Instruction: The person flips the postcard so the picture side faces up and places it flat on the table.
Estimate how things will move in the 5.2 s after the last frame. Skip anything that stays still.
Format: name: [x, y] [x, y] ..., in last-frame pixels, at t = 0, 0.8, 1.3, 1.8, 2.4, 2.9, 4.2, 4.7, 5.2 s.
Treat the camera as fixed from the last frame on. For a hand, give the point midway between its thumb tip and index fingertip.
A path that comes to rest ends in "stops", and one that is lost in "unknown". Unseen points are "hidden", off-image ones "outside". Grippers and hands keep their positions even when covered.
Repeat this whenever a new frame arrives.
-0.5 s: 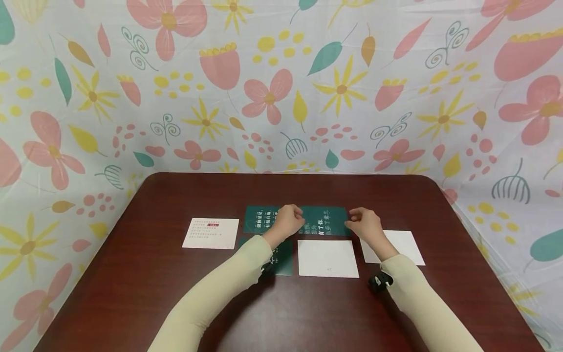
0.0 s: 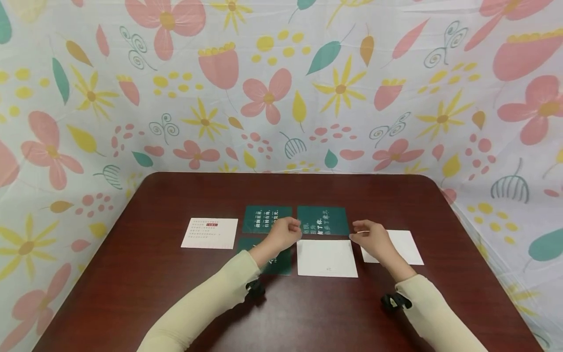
white postcard with large pale lettering: [326, 258] [327, 258] [328, 259] [331, 258] [334, 252] [331, 246] [333, 244] [330, 252] [328, 255]
left hand: [311, 229] [310, 251] [310, 253] [313, 251] [313, 246] [312, 242] [314, 240] [312, 245] [312, 251]
right hand: [361, 229] [362, 250] [363, 254] [365, 253] [370, 245] [370, 241] [369, 238] [364, 247] [360, 250]

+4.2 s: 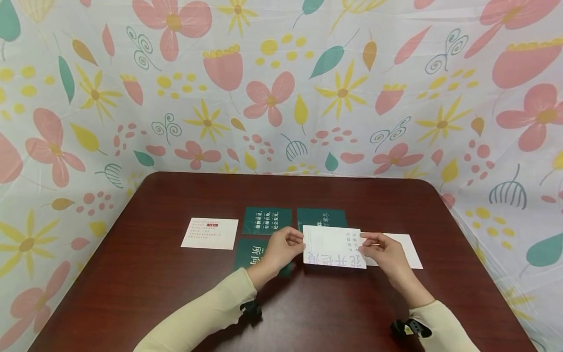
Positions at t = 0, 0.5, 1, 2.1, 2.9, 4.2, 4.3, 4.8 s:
white postcard with large pale lettering: [333, 246] [330, 254] [327, 257] stops
left hand: [314, 242] [312, 246] [311, 253] [309, 263] [338, 245] [369, 244] stops
right hand: [369, 241] [364, 249] [360, 252] [358, 255] [383, 239] [417, 243] [418, 243] [422, 243]

